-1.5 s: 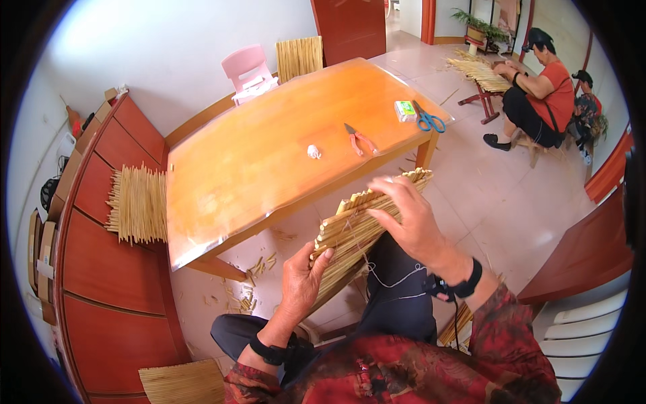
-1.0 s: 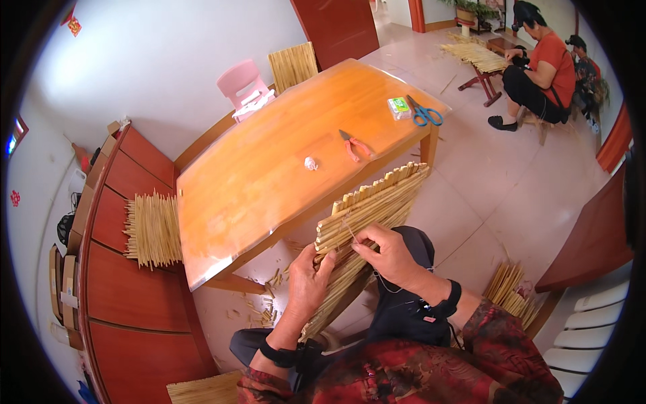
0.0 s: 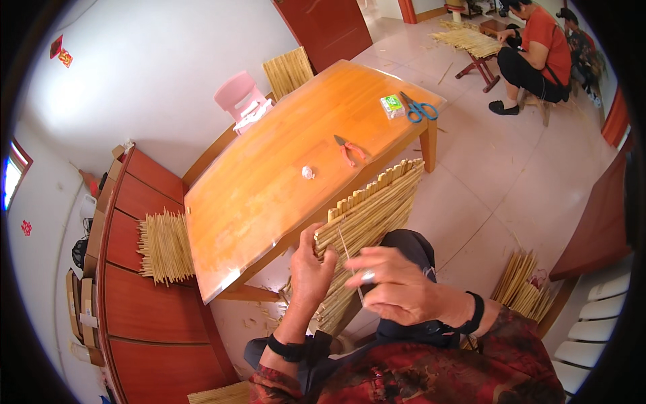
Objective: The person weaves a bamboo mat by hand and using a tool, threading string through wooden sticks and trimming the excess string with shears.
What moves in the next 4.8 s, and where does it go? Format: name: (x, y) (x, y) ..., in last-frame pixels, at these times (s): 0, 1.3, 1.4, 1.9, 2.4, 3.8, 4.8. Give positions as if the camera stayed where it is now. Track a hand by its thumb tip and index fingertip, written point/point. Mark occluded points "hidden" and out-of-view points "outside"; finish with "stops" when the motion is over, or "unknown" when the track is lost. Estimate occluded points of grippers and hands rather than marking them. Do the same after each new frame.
thin white string with needle: (349, 259) (351, 260) (373, 259) (404, 243) (374, 264) (389, 250) (421, 236)
left hand: (331, 242)/(322, 231) (329, 241)/(318, 231) (329, 246)/(319, 234) (325, 243)/(316, 226) (348, 259)/(357, 242) (355, 258)/(350, 243) (342, 251)/(340, 254)
right hand: (361, 311)/(362, 305) (374, 299)/(379, 297) (409, 265)/(410, 263) (435, 275)/(433, 273) (382, 287)/(379, 281) (404, 268)/(401, 263) (502, 211)/(503, 212)

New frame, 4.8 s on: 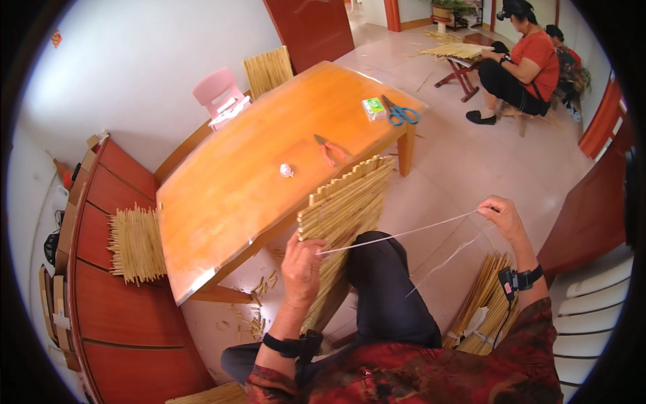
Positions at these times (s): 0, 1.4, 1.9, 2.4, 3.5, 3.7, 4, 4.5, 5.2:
woven bamboo stick mat: (339, 224) (326, 226) (336, 217) (331, 220) (340, 216) (347, 214) (348, 214) (345, 212) (340, 216)
thin white string with needle: (402, 233) (375, 258) (330, 258) (396, 197) (325, 242) (321, 244) (324, 248) (326, 245) (312, 248)
left hand: (322, 249)/(320, 251) (303, 259)/(306, 242) (325, 256)/(316, 239) (315, 256)/(307, 239) (329, 256)/(323, 241) (339, 255)/(332, 237) (334, 252)/(332, 243) (335, 254)/(328, 239) (316, 262)/(314, 259)
right hand: (480, 211)/(480, 213) (423, 207)/(423, 202) (335, 270)/(333, 257) (427, 192)/(428, 183) (344, 255)/(339, 247) (337, 259)/(334, 252) (344, 260)/(340, 255) (344, 253)/(342, 247) (331, 263)/(332, 259)

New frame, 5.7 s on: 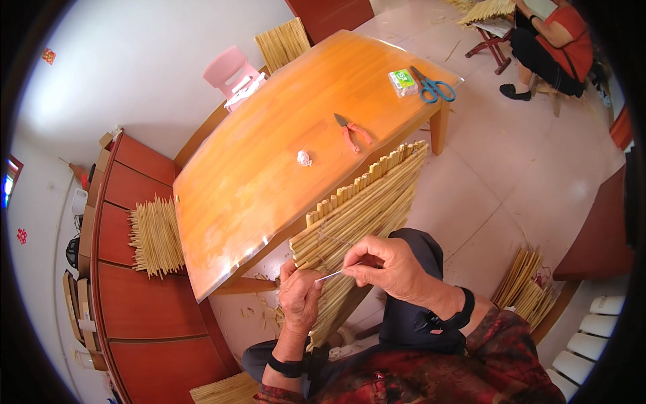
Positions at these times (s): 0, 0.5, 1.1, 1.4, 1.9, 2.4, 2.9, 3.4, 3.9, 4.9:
woven bamboo stick mat: (359, 222) (350, 230) (346, 225) (339, 221) (324, 227) (320, 237) (320, 242) (323, 244) (325, 258) (328, 262)
thin white string with needle: (329, 276) (337, 257) (316, 250) (301, 249) (289, 246) (289, 239) (287, 254) (312, 261) (302, 260) (311, 262)
left hand: (323, 278)/(321, 276) (319, 297)/(314, 280) (302, 252)/(279, 238) (281, 244)/(284, 239) (262, 238)/(272, 235) (276, 245)/(278, 236) (279, 249)/(281, 240) (280, 254)/(282, 244) (290, 265)/(291, 254) (298, 268)/(299, 260)
right hand: (346, 276)/(344, 272) (355, 233)/(351, 234) (324, 258)/(323, 251) (319, 255)/(315, 239) (313, 242)/(307, 231) (310, 243)/(300, 232) (318, 256)/(293, 241) (335, 254)/(326, 246) (324, 256)/(318, 249) (333, 260)/(315, 250)

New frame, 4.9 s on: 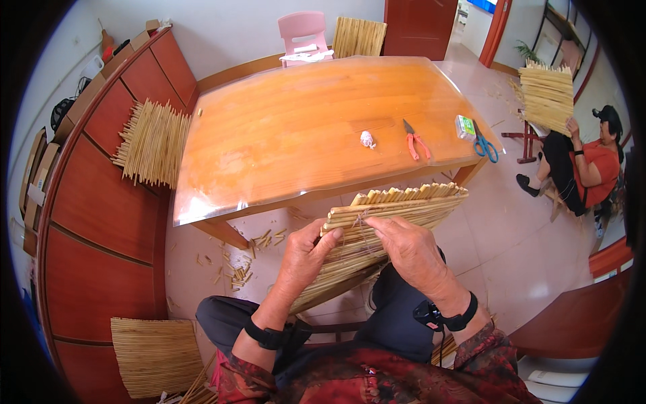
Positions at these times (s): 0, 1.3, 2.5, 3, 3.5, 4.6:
woven bamboo stick mat: (369, 238) (388, 289) (389, 290) (385, 294) (384, 293) (384, 288)
thin white string with needle: (361, 230) (434, 323) (434, 323) (435, 323) (437, 322) (418, 324)
left hand: (339, 232)/(337, 225) (394, 333)/(401, 305) (392, 336)/(403, 306) (392, 338)/(403, 308) (393, 338)/(401, 309) (388, 332)/(393, 304)
right hand: (383, 236)/(373, 219) (438, 332)/(434, 319) (444, 338)/(439, 322) (445, 339)/(439, 322) (441, 338)/(436, 323) (428, 323)/(419, 313)

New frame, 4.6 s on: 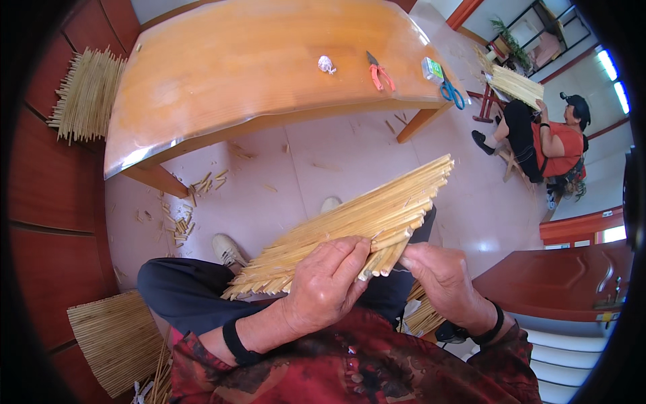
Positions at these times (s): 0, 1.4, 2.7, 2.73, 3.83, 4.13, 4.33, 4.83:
woven bamboo stick mat: (353, 226) (353, 227) (355, 233) (355, 233) (349, 240) (359, 237) (392, 236) (549, 250)
thin white string with needle: (398, 269) (404, 269) (408, 279) (408, 279) (415, 270) hidden hidden hidden
left hand: (362, 280)/(367, 245) (363, 283)/(371, 237) (380, 272)/(384, 239) (379, 272)/(384, 240) (375, 265)/(381, 240) (405, 275)/(416, 254) (462, 293)/(475, 273) (552, 351)/(576, 321)
right hand: (408, 268)/(398, 255) (411, 265)/(400, 261) (417, 256)/(409, 261) (416, 256)/(409, 261) (424, 241)/(409, 247) (471, 201)/(438, 213) (504, 217)/(481, 212) (600, 276)/(592, 257)

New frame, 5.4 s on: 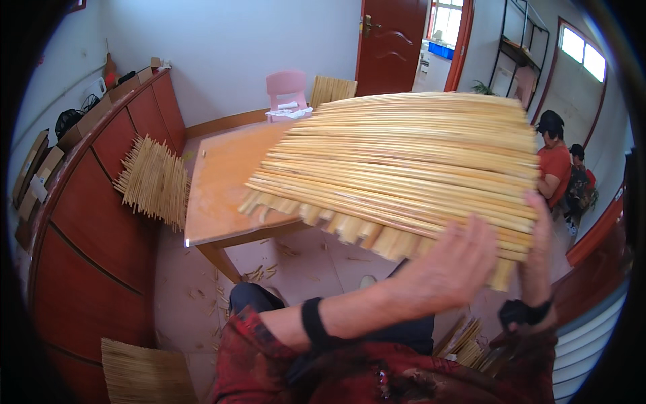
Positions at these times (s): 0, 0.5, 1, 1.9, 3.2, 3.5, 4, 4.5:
woven bamboo stick mat: (404, 170) (278, 202) stops
thin white string with needle: hidden (317, 233) (317, 233) (310, 252) (311, 249) (317, 246) stops
orange-handled shears: (382, 176) (382, 176) (382, 176) (382, 176) (388, 216) (354, 278) (344, 271) (341, 265)
left hand: (470, 265)/(482, 231) (304, 261)/(311, 245) (284, 287)/(285, 275) (302, 285)/(302, 281) (322, 293)/(322, 288) (345, 292)/(349, 287) (343, 283)/(348, 279) (344, 277)/(350, 273)
right hand: (524, 193)/(511, 188) (343, 222)/(334, 224) (376, 234)/(370, 235) (381, 252)/(378, 248) (400, 221)/(398, 219) (372, 285)/(368, 280) (353, 281)/(356, 270) (352, 286)/(355, 264)

